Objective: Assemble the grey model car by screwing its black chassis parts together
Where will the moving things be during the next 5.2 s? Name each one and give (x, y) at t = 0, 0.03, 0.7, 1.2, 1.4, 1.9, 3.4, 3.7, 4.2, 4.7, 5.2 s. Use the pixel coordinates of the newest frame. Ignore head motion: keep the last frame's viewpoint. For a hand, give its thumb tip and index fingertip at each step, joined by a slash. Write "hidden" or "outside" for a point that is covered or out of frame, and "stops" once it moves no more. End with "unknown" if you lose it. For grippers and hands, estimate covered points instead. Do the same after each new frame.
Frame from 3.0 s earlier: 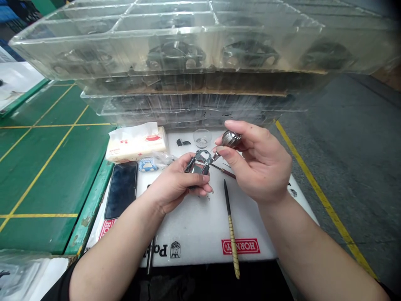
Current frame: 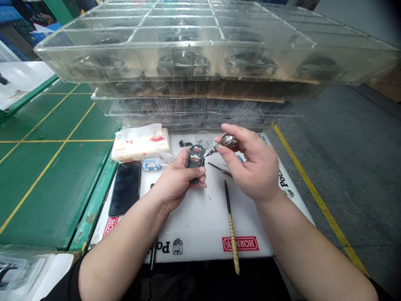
grey model car body: (195, 162) (196, 162) (192, 161) (193, 164) (193, 165) (200, 174) (209, 158) (212, 157) (221, 161) (216, 163) (215, 165)
silver round-headed screwdriver: (221, 145) (221, 145) (234, 160) (232, 189) stops
left hand: (211, 172)/(200, 154) (212, 172)/(200, 154) (206, 156)/(196, 151) (191, 147)/(201, 154) (193, 148)/(203, 155) (205, 151)/(214, 166) (206, 162)/(208, 163) (212, 163)/(214, 159) (218, 170)/(217, 156) (211, 157)/(209, 160) (211, 160)/(207, 164)
right hand: (220, 147)/(219, 127) (220, 148)/(220, 126) (229, 167)/(227, 158) (233, 187)/(223, 183) (222, 173)/(219, 168) (205, 168)/(202, 157) (212, 150)/(216, 156) (224, 137)/(223, 151) (227, 134)/(222, 150) (222, 138)/(219, 153) (222, 138)/(218, 153)

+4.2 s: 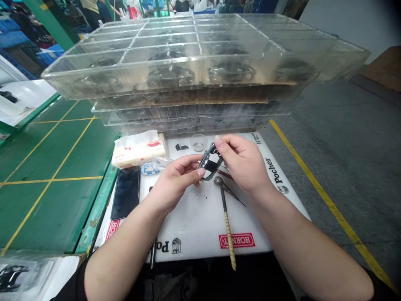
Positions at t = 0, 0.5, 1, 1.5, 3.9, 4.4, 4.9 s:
grey model car body: (211, 161) (206, 164) (205, 166) (201, 171) hidden hidden outside
left hand: (208, 171)/(208, 157) (201, 159)/(201, 162) (201, 161)/(199, 166) (200, 163)/(193, 170) (187, 191)/(201, 190) (145, 220)/(146, 207) outside
right hand: (212, 137)/(212, 152) (208, 141)/(209, 154) (208, 140)/(209, 154) (204, 149)/(206, 156) unknown

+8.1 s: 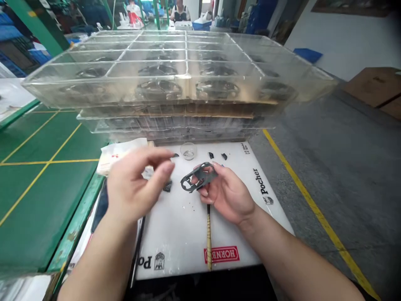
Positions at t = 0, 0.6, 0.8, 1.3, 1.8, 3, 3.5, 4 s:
grey model car body: (199, 177) (200, 177) (194, 176) (161, 157) (165, 165) (168, 168) stops
file with dark red handle: hidden hidden hidden (212, 180) (215, 182) (217, 181) (216, 174) (202, 181)
right hand: (210, 163)/(200, 171) (213, 162)/(200, 170) (213, 163)/(198, 175) (212, 177)/(214, 180) (210, 184)/(210, 181) (220, 183)/(221, 186) (218, 177)/(222, 182) (205, 184)/(198, 179)

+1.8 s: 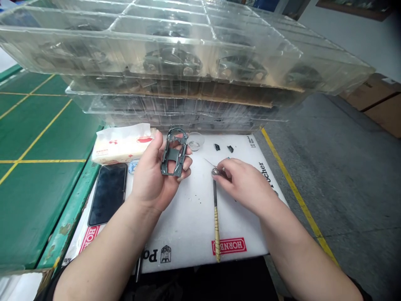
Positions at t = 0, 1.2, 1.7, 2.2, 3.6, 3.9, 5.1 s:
grey model car body: (174, 153) (178, 156) (179, 157) (183, 157) (188, 157) (188, 156) (194, 156)
file with dark red handle: (222, 174) (224, 173) (223, 166) (220, 173) (220, 172) (220, 174) (225, 173)
left hand: (159, 125)/(184, 136) (172, 131)/(187, 142) (174, 134)/(187, 142) (177, 140)/(191, 139) (184, 146)/(195, 142) (184, 146)/(196, 141) (188, 148)/(201, 140)
right hand: (216, 176)/(216, 173) (225, 175)/(227, 178) (225, 169)/(228, 174) (219, 175)/(213, 170) (217, 175)/(209, 164) (216, 177)/(208, 166) (221, 173)/(213, 165)

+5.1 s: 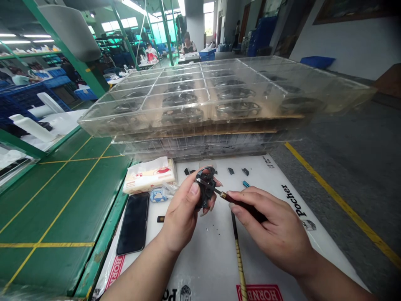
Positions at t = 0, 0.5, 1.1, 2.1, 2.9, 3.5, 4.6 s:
left hand: (198, 182)/(211, 171) (218, 189)/(209, 177) (197, 179)/(209, 171) (196, 183)/(212, 174) (204, 191)/(219, 177) (206, 193)/(222, 182) (212, 192)/(221, 177)
right hand: (234, 204)/(224, 196) (229, 210)/(215, 197) (230, 210)/(216, 198) (234, 210)/(221, 198) (236, 211)/(222, 199) (236, 210)/(223, 198) (235, 207)/(222, 198)

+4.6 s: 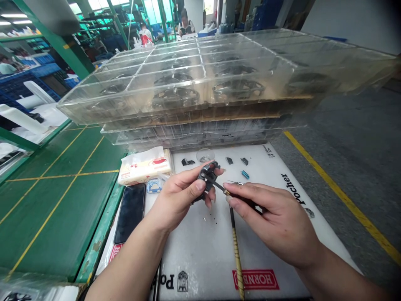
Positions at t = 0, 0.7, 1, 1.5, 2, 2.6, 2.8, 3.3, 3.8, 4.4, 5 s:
left hand: (207, 181)/(218, 166) (208, 179)/(219, 166) (208, 180)/(218, 166) (209, 181)/(219, 166) (206, 180)/(223, 172) (207, 184)/(225, 177) (208, 184)/(225, 177) (208, 183)/(222, 172) (209, 183)/(220, 169) (210, 182)/(219, 166) (204, 179)/(223, 178)

